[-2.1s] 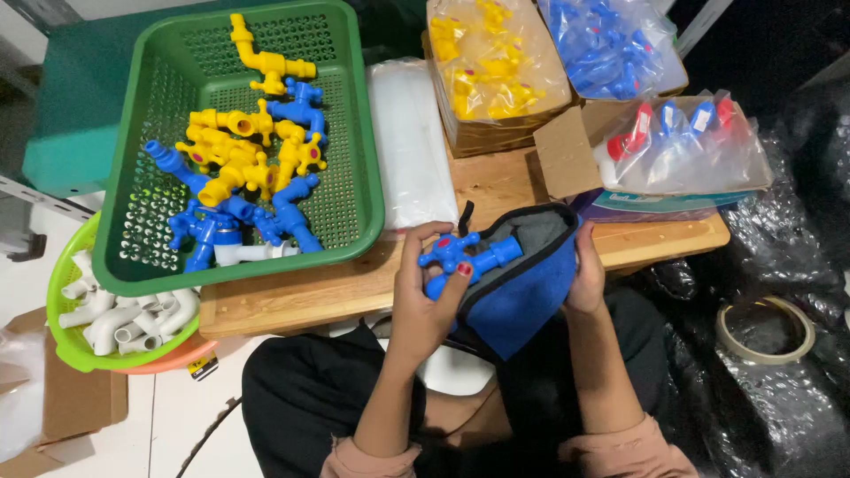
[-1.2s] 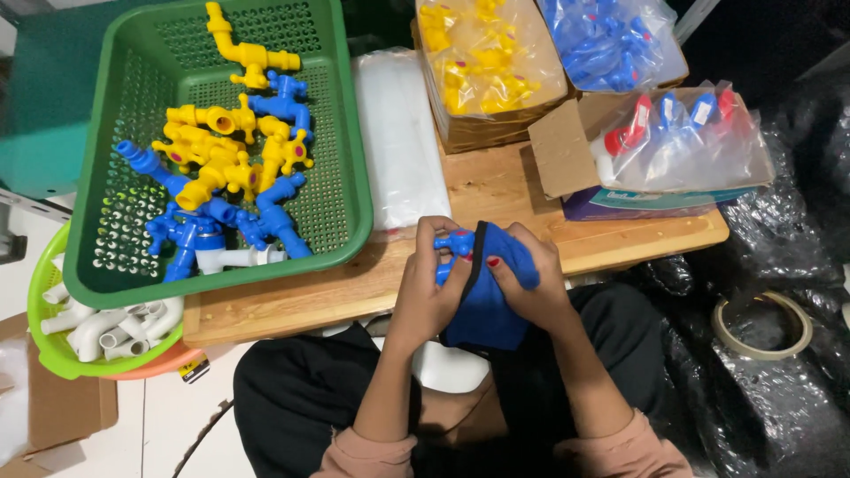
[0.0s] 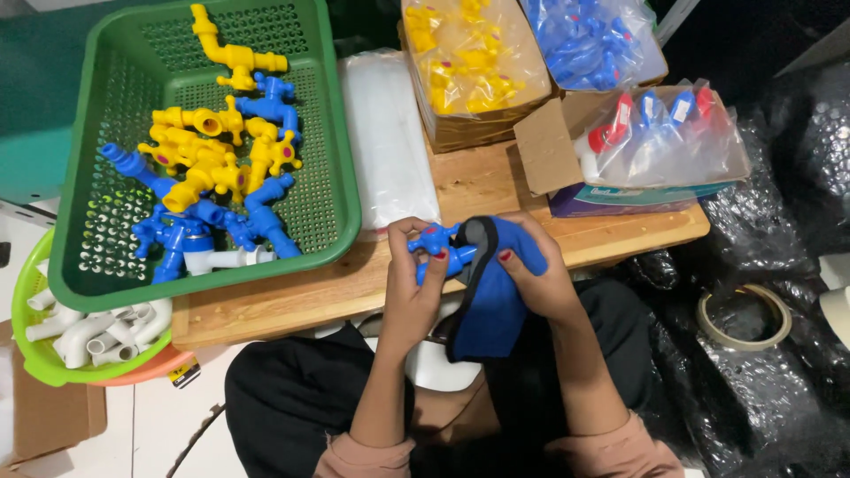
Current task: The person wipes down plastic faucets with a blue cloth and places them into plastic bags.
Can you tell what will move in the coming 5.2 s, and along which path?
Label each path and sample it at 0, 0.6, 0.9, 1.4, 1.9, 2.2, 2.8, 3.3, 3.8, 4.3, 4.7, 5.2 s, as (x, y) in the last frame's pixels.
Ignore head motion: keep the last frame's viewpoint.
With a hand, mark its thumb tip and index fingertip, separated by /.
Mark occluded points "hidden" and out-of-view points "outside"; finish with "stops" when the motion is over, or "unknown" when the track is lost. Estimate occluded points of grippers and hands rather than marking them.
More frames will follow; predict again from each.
blue plastic faucet: (442, 252) (439, 255) (443, 253) (439, 252) (456, 254) (434, 248) (435, 247) (438, 258) (440, 252) (456, 244) (458, 259) (467, 274)
blue cloth with black trim: (493, 291) (478, 293) (486, 291) (481, 282) (493, 285) (479, 281) (471, 285) (472, 302) (470, 299) (491, 292) (499, 299) (505, 307)
left hand: (439, 245)/(427, 226) (439, 245)/(431, 229) (433, 247)/(425, 225) (433, 254)/(424, 226) (455, 258)/(444, 232) (437, 250)/(427, 228) (436, 252)/(430, 227) (445, 263)/(440, 237) (448, 253)/(442, 226) (441, 254)/(429, 230) (443, 272)/(420, 243) (447, 279)/(443, 249)
right hand: (498, 245)/(492, 224) (485, 250)/(486, 239) (524, 227)/(505, 239) (463, 274)/(479, 227) (532, 252)/(550, 218) (463, 283)/(466, 257) (467, 268)/(463, 248) (473, 246)/(466, 251) (475, 242)/(476, 252) (563, 231)/(536, 219) (573, 242)/(533, 227) (569, 248)/(533, 233)

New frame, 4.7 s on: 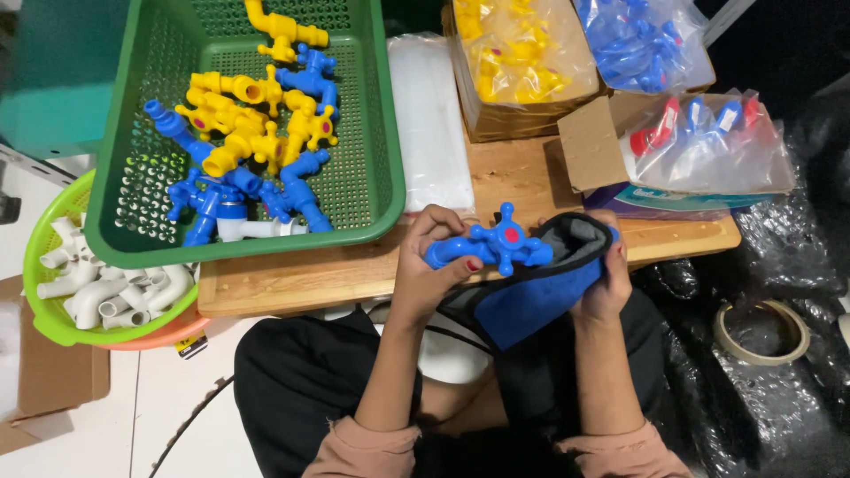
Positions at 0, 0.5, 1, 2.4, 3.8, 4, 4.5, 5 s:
blue plastic faucet: (498, 247) (508, 262) (504, 262) (492, 208) (490, 223) (488, 225) (492, 244) (492, 241)
blue cloth with black trim: (534, 291) (538, 299) (533, 300) (513, 286) (507, 289) (508, 287) (524, 292) (524, 292)
left hand: (483, 258)/(458, 229) (489, 266)/(485, 236) (473, 262)/(460, 167) (485, 207)/(501, 167) (475, 222)/(499, 191) (469, 219)/(495, 193) (484, 240)/(498, 184) (507, 250)/(501, 188)
right hand: (618, 239)/(574, 222) (612, 245)/(572, 228) (594, 247)/(559, 227) (502, 242)/(506, 221) (507, 250)/(495, 233) (503, 269)/(491, 235) (566, 244)/(535, 218) (562, 248)/(538, 224)

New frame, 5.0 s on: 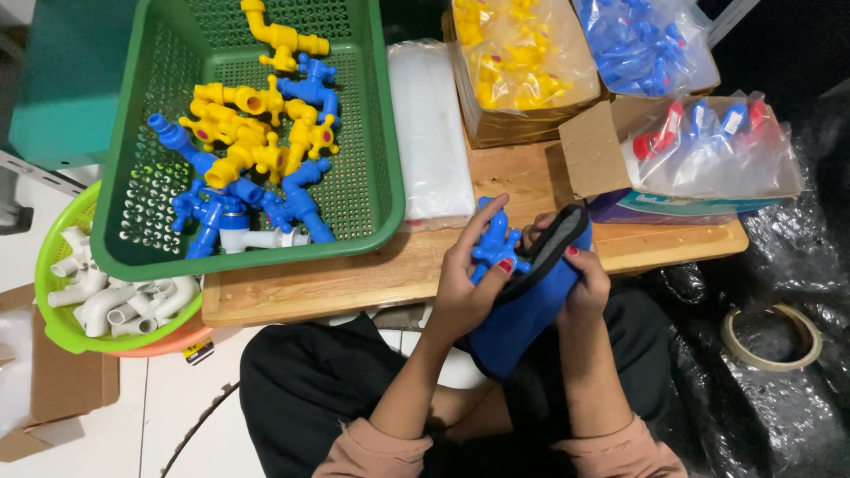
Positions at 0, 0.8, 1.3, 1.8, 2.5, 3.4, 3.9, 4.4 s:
blue plastic faucet: (495, 248) (500, 248) (493, 249) (485, 237) (484, 240) (479, 228) (489, 236) (494, 237)
blue cloth with black trim: (529, 299) (531, 300) (527, 299) (516, 289) (502, 292) (511, 276) (516, 292) (517, 297)
left hand: (511, 257)/(503, 195) (506, 262)/(512, 201) (503, 272)/(507, 212) (495, 254)/(496, 197) (484, 255)/(492, 197) (482, 246)/(475, 191) (490, 249)/(485, 191) (493, 248)/(489, 193)
right hand: (567, 255)/(542, 230) (570, 254)/(543, 231) (556, 261)/(534, 233) (532, 250)/(551, 236) (503, 262)/(501, 248) (502, 258)/(508, 226) (523, 241)/(512, 252) (542, 242)/(528, 259)

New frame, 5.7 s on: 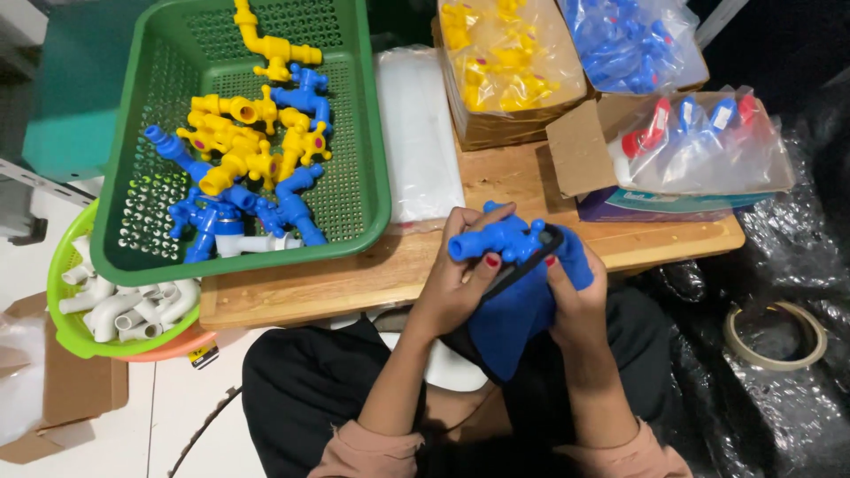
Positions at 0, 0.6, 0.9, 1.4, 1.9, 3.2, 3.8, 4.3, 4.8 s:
blue plastic faucet: (505, 240) (473, 258) (463, 253) (464, 261) (462, 238) hidden (418, 292) (434, 295) (406, 343)
blue cloth with black trim: (518, 305) (512, 290) (489, 302) (482, 313) (482, 305) (312, 219) (285, 268) (284, 257) (284, 257)
left hand: (496, 255)/(507, 206) (464, 237)/(488, 253) (454, 220)/(485, 260) (441, 230)/(475, 262) (458, 227)/(486, 247) (478, 224)/(475, 196) (472, 225)/(459, 209) (523, 231)/(499, 225) (478, 230)/(467, 251)
right hand: (547, 248)/(543, 245) (513, 284)/(522, 233) (487, 280)/(497, 264) (508, 248)/(521, 250) (472, 257)/(490, 250) (350, 246)/(327, 146) (212, 242)/(178, 203) (310, 137)/(301, 133) (425, 195)/(413, 165)

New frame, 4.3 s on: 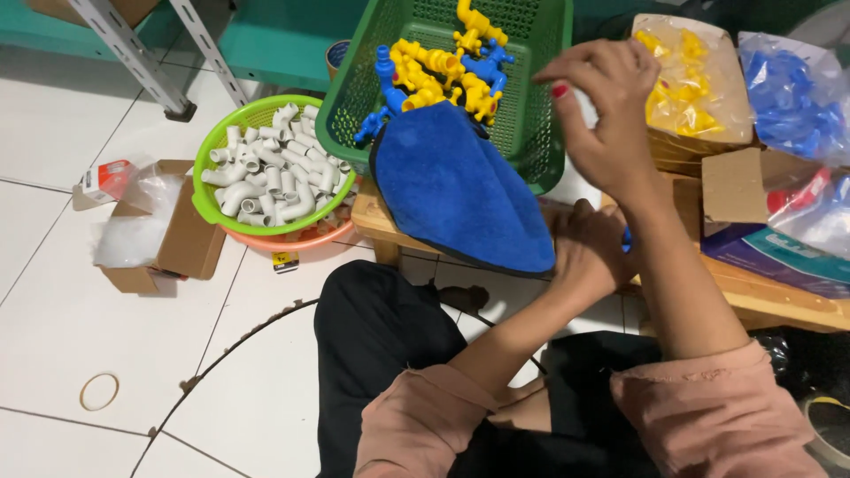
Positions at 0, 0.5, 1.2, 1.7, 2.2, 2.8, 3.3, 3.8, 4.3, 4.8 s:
blue plastic faucet: (627, 239) (669, 236) (728, 238) (787, 194) (787, 194) (787, 194) (787, 194) (787, 194) (779, 196) (762, 255)
clear plastic bag: hidden hidden (584, 155) (588, 173) (601, 189) (597, 196) (593, 201) (602, 207) stops
left hand: (651, 243)/(621, 234) (618, 225)/(600, 240) (650, 250)/(636, 230) (617, 220)/(615, 207) (598, 223)/(597, 234) (614, 232)/(573, 169) (589, 225)/(563, 172) (588, 235)/(581, 165) (596, 224)/(578, 168) (607, 217)/(584, 167)
right hand: (553, 88)/(535, 85) (570, 184)/(567, 156) (630, 126)/(623, 125) (634, 207)/(624, 194) (672, 192)/(669, 182) (636, 205)/(632, 199) (636, 216)/(631, 196) (689, 239)/(675, 193) (678, 253)/(674, 230) (676, 292)/(662, 256)

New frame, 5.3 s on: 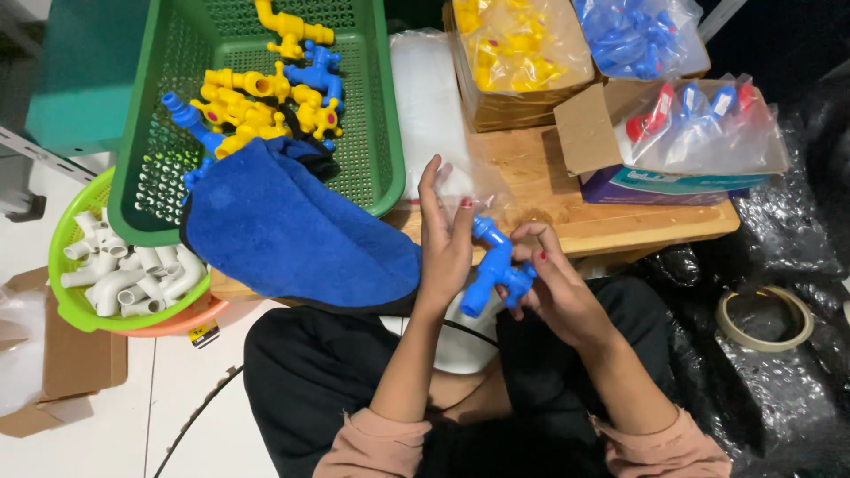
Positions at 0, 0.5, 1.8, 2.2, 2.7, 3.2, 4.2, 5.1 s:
blue plastic faucet: (497, 268) (510, 236) (499, 206) (501, 197) (506, 196) (522, 182) (508, 185) (526, 164)
clear plastic bag: (469, 189) (476, 191) (464, 184) (468, 178) (468, 174) (495, 175) (498, 170) (521, 148)
left hand: (471, 202)/(437, 155) (480, 208)/(456, 159) (476, 214)/(471, 162) (469, 201)/(476, 161) (483, 210)/(483, 166) (483, 213)/(483, 184) (484, 210)/(482, 212) (498, 226)/(483, 208)
right hand: (538, 251)/(516, 238) (509, 260)/(557, 217) (529, 230)/(552, 196) (524, 223)/(530, 195) (532, 222)/(540, 208) (546, 214)/(552, 197) (529, 216)/(531, 212) (543, 207)/(554, 190)

